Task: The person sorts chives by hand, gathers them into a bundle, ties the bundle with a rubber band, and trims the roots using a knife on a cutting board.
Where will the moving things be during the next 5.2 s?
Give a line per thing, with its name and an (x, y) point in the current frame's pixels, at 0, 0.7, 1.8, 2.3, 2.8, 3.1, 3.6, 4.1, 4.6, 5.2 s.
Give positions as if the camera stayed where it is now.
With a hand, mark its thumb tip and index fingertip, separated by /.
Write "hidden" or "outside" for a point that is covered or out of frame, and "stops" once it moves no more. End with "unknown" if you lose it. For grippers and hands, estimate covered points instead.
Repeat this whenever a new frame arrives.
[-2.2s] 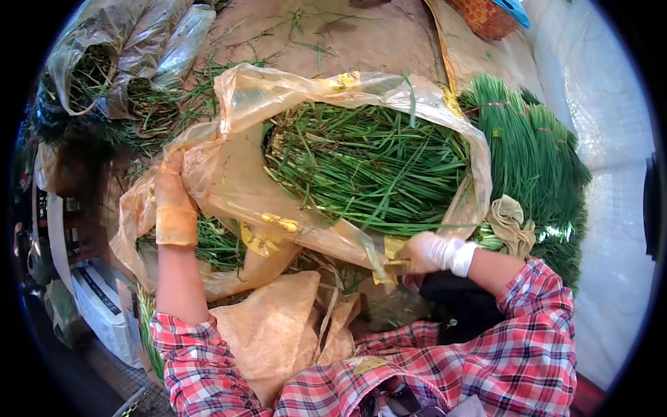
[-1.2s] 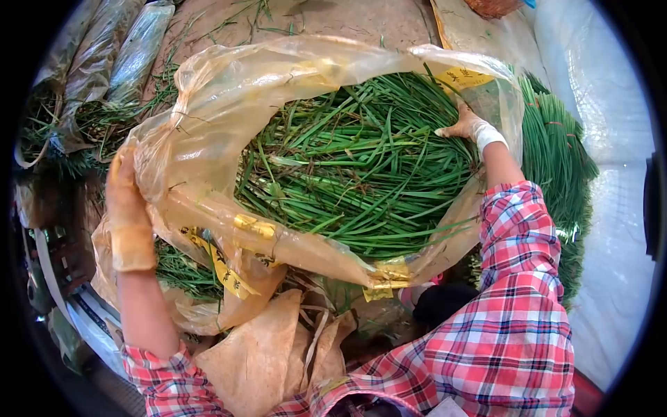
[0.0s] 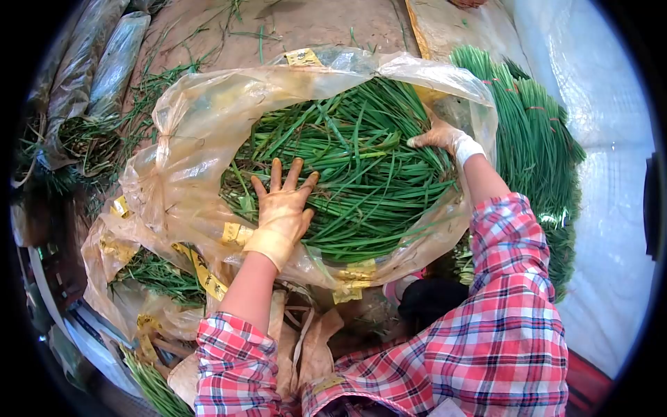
bunch of green chives: (401, 115) (477, 88) hidden (267, 374) outside outside outside outside outside outside
left hand: (307, 214)/(316, 176) (312, 233)/(310, 183) outside (289, 375)/(258, 359) outside outside outside outside outside outside
right hand: (410, 143)/(417, 106) (550, 140)/(524, 136) outside (262, 388)/(248, 370) unknown

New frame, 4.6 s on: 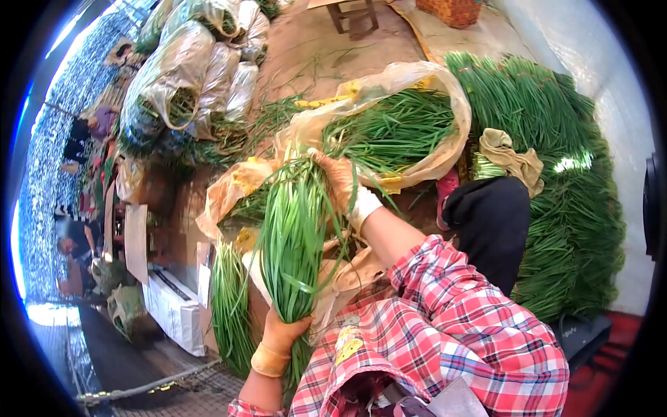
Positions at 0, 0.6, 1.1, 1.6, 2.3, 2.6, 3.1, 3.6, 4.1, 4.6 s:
bunch of green chives: (294, 250) (263, 263) (276, 268) (269, 265) (290, 284) (298, 288) (265, 279) (284, 276) (244, 273) (196, 291)
handful of loose chive scraps: hidden (378, 180) (344, 160) (349, 203) (364, 158) (320, 208) (361, 171) (354, 165) (292, 296) (286, 83)
left hand: (310, 320)/(296, 295) (276, 329)/(264, 307) (275, 328)/(263, 305) (265, 325)/(242, 298) (264, 341)/(252, 305) (265, 342)/(256, 306) (280, 346)/(285, 333) (289, 351)/(296, 331) (275, 344)/(280, 329) (243, 367)/(248, 359)
right hand: (315, 150)/(312, 157) (348, 122)/(345, 133) (339, 110)/(337, 117) (309, 170)/(311, 169) (360, 159)/(360, 152) (328, 214)/(329, 205) (347, 152)/(344, 163) (352, 131)/(348, 137) (306, 308)/(294, 288) (281, 68)/(280, 78)

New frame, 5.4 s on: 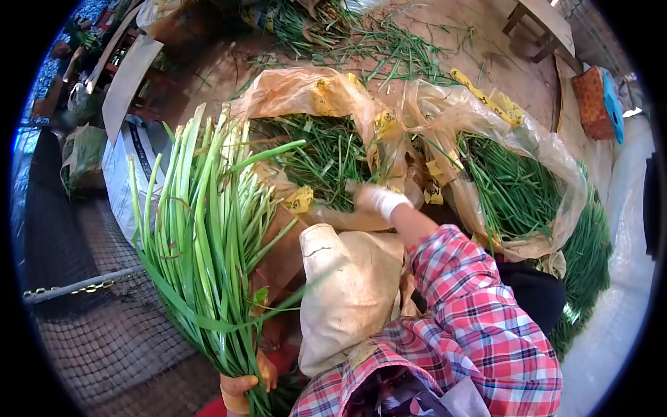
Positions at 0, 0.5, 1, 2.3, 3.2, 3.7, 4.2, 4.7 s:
bunch of green chives: (203, 250) (280, 259) (329, 329) (396, 314) (396, 330) (382, 326) (387, 343) (387, 350)
left hand: (252, 379)/(258, 365) (302, 381)/(301, 361) (327, 404)/(325, 388) (363, 393)/(360, 369) (362, 380)/(354, 358) (355, 393)/(342, 364) (323, 385)/(332, 383) (304, 387)/(332, 378)
right hand: (354, 196)/(349, 188) (417, 158)/(410, 146) (521, 224)/(500, 205) (510, 258)/(510, 236) (462, 304)/(467, 268) (504, 229)/(495, 229) (445, 308)/(453, 266) (453, 303)/(467, 261)

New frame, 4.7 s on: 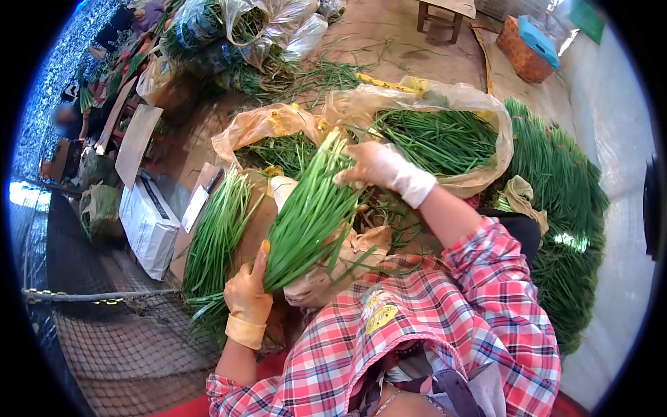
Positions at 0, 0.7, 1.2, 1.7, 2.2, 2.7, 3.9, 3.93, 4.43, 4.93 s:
bunch of green chives: (304, 224) (310, 242) (312, 250) (309, 249) (297, 228) (303, 230) (302, 216) (301, 218) (303, 212) (284, 216)
left hand: (260, 285)/(265, 244) (257, 297)/(269, 256) (261, 291)/(280, 258) (255, 286)/(274, 251) (285, 303)/(283, 278) (302, 301)/(294, 276) (302, 284)/(311, 282) (301, 284)/(310, 282) (298, 289)/(308, 291) (284, 296)/(297, 298)
right hand: (339, 179)/(345, 157) (403, 127)/(400, 128) (344, 210)/(350, 190) (352, 194)/(352, 189) (348, 172)/(343, 173) (324, 199)/(331, 184) (361, 183)/(342, 193) (391, 161)/(368, 168) (350, 183)/(342, 186) (398, 159)/(394, 149)

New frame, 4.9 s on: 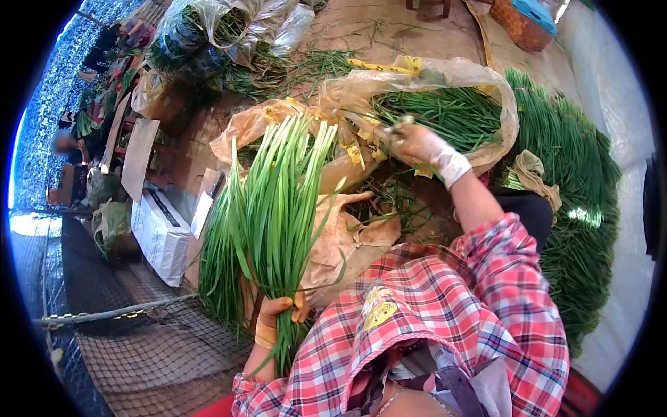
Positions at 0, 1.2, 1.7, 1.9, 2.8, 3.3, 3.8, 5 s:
bunch of green chives: (279, 219) (275, 228) (297, 231) (305, 230) (317, 236) (281, 225) (292, 219) (348, 151)
left hand: (286, 299)/(300, 300) (287, 314)/(283, 294) (294, 296)/(284, 277) (294, 306)/(286, 285) (301, 311)/(293, 286) (292, 307)/(284, 288) (300, 296)/(288, 270) (359, 222)/(324, 182)
right hand: (395, 146)/(391, 134) (399, 151)/(393, 138) (315, 193)/(319, 183) (374, 106)/(372, 107) (352, 163)/(353, 162) (392, 184)/(383, 152) (370, 160)/(359, 127) (371, 153)/(334, 149)

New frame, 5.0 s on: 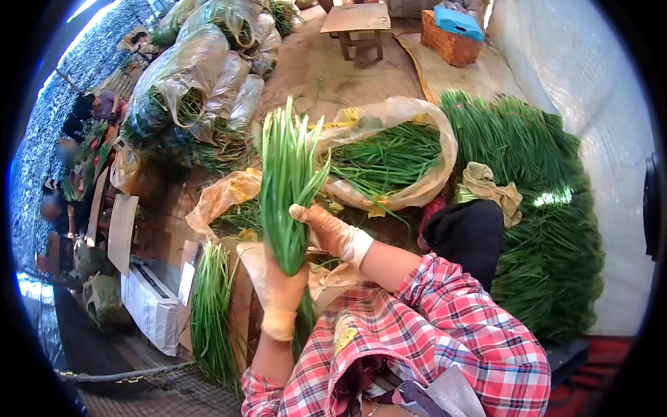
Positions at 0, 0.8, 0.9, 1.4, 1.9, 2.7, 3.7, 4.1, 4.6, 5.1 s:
bunch of green chives: (287, 208) (325, 230) (326, 243) (324, 251) (319, 272) (327, 269) (259, 256) (295, 241) (312, 238) (330, 237)
left hand: (309, 265)/(275, 237) (277, 202)/(281, 181) (288, 205)/(290, 190) (277, 229)/(289, 213) (267, 233)/(292, 207) (285, 227)/(295, 218) (195, 228)/(185, 211) (254, 203)/(251, 190) (279, 197)/(231, 173) (238, 192)/(244, 186)
right hand: (297, 206)/(276, 208) (323, 249)/(309, 223) (325, 266)/(313, 232) (325, 236)/(318, 205) (322, 258)/(312, 256) (323, 251)/(320, 240) (326, 238)/(311, 177) (299, 269)/(291, 202) (312, 263)/(307, 214) (325, 261)/(324, 212)

